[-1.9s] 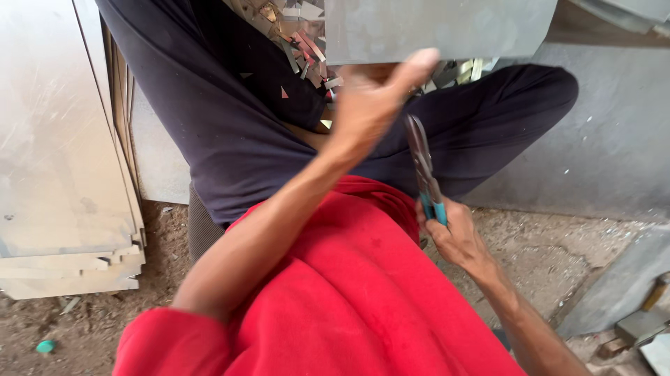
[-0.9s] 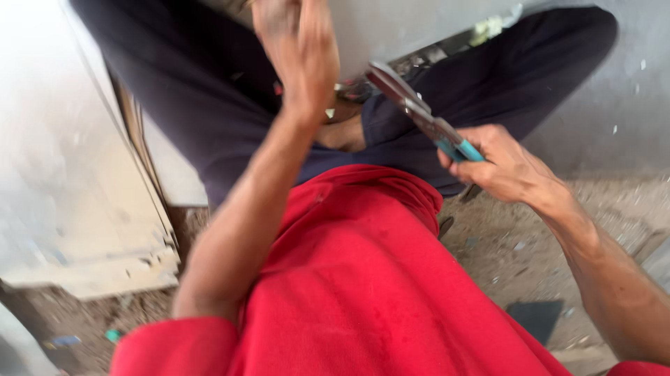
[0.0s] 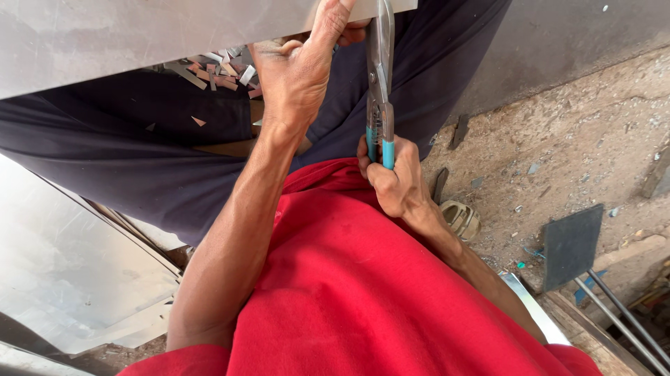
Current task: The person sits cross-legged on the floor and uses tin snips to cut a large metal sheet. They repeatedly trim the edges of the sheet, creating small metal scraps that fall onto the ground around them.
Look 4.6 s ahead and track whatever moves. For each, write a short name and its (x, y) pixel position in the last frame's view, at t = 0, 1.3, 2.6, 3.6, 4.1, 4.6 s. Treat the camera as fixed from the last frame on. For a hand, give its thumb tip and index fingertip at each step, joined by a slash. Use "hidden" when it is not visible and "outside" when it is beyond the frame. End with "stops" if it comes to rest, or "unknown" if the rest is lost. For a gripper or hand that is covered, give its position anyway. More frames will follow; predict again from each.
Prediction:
tin snips with teal handles: (381, 94) (301, 108) (401, 100) (347, 113) (262, 134) (284, 123)
large grey metal sheet: (178, 33) (239, 42) (207, 10) (112, 217) (84, 278) (80, 253)
left hand: (343, 6)/(351, 7) (199, 120)/(157, 77) (401, 36)/(395, 24) unknown
right hand: (378, 168)/(367, 166) (348, 162)/(342, 159) (382, 168)/(372, 160) (367, 166)/(350, 161) (320, 176)/(310, 179) (332, 179)/(319, 176)

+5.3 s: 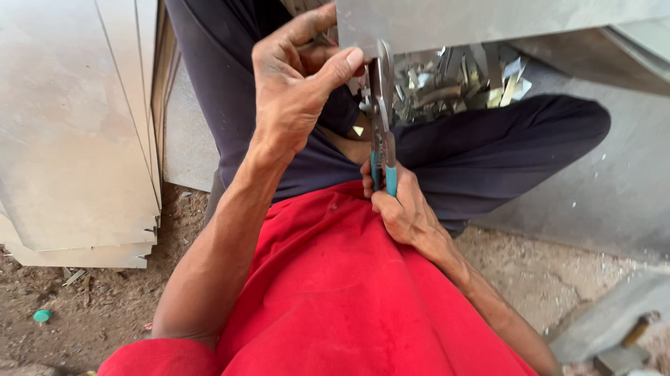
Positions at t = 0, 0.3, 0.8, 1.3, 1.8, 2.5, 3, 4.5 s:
tin snips with teal handles: (383, 123) (381, 119) (437, 160) (449, 150) (450, 149) (462, 168) (462, 157) (405, 125)
large grey metal sheet: (482, 21) (441, 30) (407, 57) (377, 63) (366, 54) (479, 57) (447, 77) (358, 62)
left hand: (356, 54)/(338, 5) (349, 51)/(338, 27) (393, 61)/(379, 100) (452, 97)/(450, 88) (438, 86)/(434, 83) (413, 65)/(410, 73) (493, 103)/(489, 95) (347, 101)/(339, 61)
right hand: (380, 197)/(366, 175) (381, 189)/(372, 179) (427, 219)/(415, 195) (420, 218)/(410, 174) (447, 196)/(445, 190) (434, 229)/(422, 209) (427, 210)/(415, 195) (438, 179)/(432, 177)

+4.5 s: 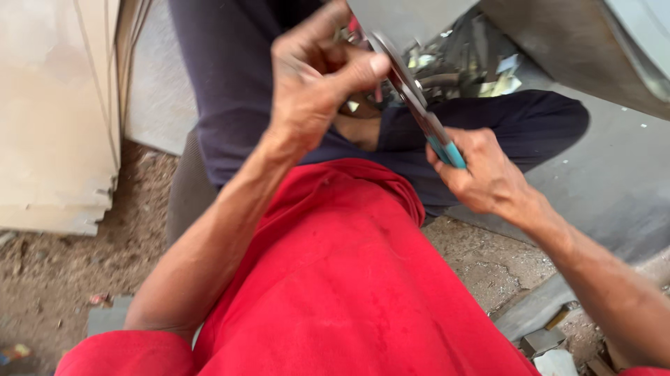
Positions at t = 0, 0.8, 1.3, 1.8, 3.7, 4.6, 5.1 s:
tin snips with teal handles: (419, 104) (440, 169) (412, 138) (412, 163) (452, 152) (433, 138) (429, 141)
large grey metal sheet: (414, 19) (487, 57) (520, 81) (541, 47) hidden (524, 63) (465, 61)
left hand: (380, 66)/(375, 18) outside (408, 81)/(390, 55) outside unknown
right hand: (446, 165)/(439, 161) (441, 230)/(425, 208) (419, 209)/(400, 188) (417, 217)/(411, 213) (459, 197)/(453, 199) (417, 203)/(406, 186) (416, 200)/(406, 196)

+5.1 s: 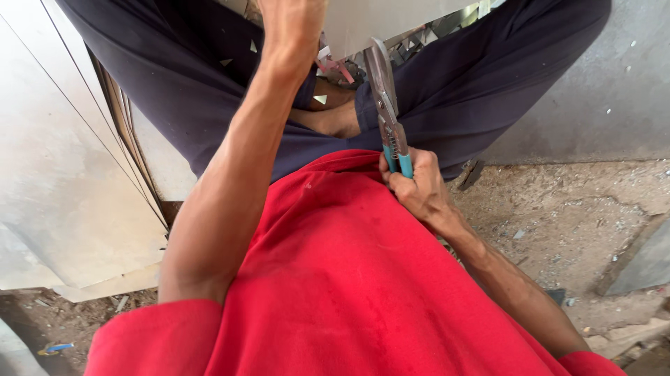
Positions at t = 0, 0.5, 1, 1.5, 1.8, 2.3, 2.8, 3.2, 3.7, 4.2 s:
tin snips with teal handles: (388, 113) (429, 114) (431, 110) (401, 114) (375, 95) (378, 93) (375, 88) (424, 128) (430, 101) (429, 94)
large grey metal sheet: (382, 19) outside outside (350, 13) (327, 6) (338, 2) (343, 4) outside outside outside
left hand: outside/(300, 6) (438, 22)/(442, 16) (438, 26)/(437, 20) (326, 60)/(317, 56) (299, 61)/(299, 60) (309, 64)/(309, 69) (304, 70)/(297, 69) (288, 47)/(295, 19) (446, 32)/(438, 14) (437, 45)/(433, 27)
right hand: (396, 177)/(388, 176) (408, 180)/(391, 159) (405, 174)/(393, 168) (432, 180)/(399, 151) (413, 163)/(373, 130) (410, 153)/(399, 147) (408, 141)/(406, 141) (430, 178)/(423, 178) (402, 173)/(386, 134) (403, 163)/(390, 130)

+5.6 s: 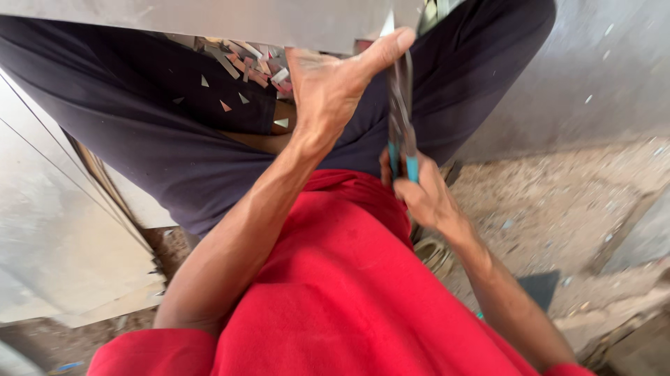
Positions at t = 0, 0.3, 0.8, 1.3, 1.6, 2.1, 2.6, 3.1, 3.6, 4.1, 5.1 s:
tin snips with teal handles: (402, 120) (424, 129) (396, 86) (393, 77) (383, 99) (315, 114) (322, 115) (329, 124) (315, 110) (358, 105) (362, 90)
large grey metal sheet: (251, 21) (308, 13) (297, 1) outside outside (31, 211) (35, 197) stops
metal sheet with blue edge: hidden hidden hidden hidden hidden outside outside outside (279, 4) (212, 24) (166, 45)
left hand: (402, 42)/(384, 36) (297, 47)/(297, 37) (305, 68)/(287, 42) (267, 66)/(263, 51) (161, 22)/(145, 11) (15, 178)/(37, 166) unknown
right hand: (403, 185)/(387, 165) (433, 188)/(416, 171) (446, 146)/(415, 124) (451, 112)/(447, 116) (409, 156)/(403, 153) (353, 170)/(341, 171) (352, 167)/(344, 167) (354, 186)/(333, 163) (346, 168)/(337, 163) (366, 175)/(351, 151) (377, 141)/(376, 138)

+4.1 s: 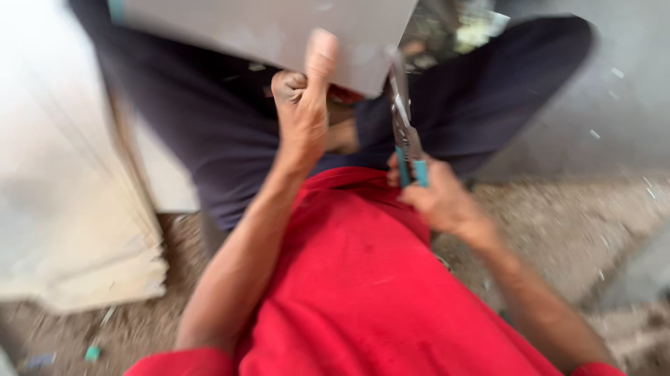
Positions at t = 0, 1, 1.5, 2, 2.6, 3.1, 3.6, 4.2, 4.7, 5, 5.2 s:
tin snips with teal handles: (404, 125) (411, 112) (428, 123) (425, 124) (388, 140) (319, 120) (353, 119) (398, 158) (340, 141) (358, 136) (382, 150)
metal sheet with blue edge: (277, 33) (233, 49) (273, 32) (297, 47) (251, 46) (274, 34) (306, 41) (315, 55) (399, 48) (409, 44) (405, 5)
left hand: (315, 49)/(325, 86) (362, 54)/(363, 55) (362, 71)/(356, 51) (427, 67)/(420, 52) (336, 56)/(336, 59) (233, 107)/(197, 61) (276, 106)/(263, 70) (150, 58)/(164, 71) (274, 101)/(245, 84) (280, 92)/(251, 84) outside
right hand: (406, 193)/(390, 168) (422, 162)/(418, 158) (415, 190)/(405, 186) (399, 197)/(388, 180) (398, 205)/(380, 184) (366, 177)/(333, 156) (392, 164)/(386, 163) (421, 209)/(414, 209) (373, 205)/(352, 186) (390, 187)/(385, 187) (400, 196)/(397, 194)

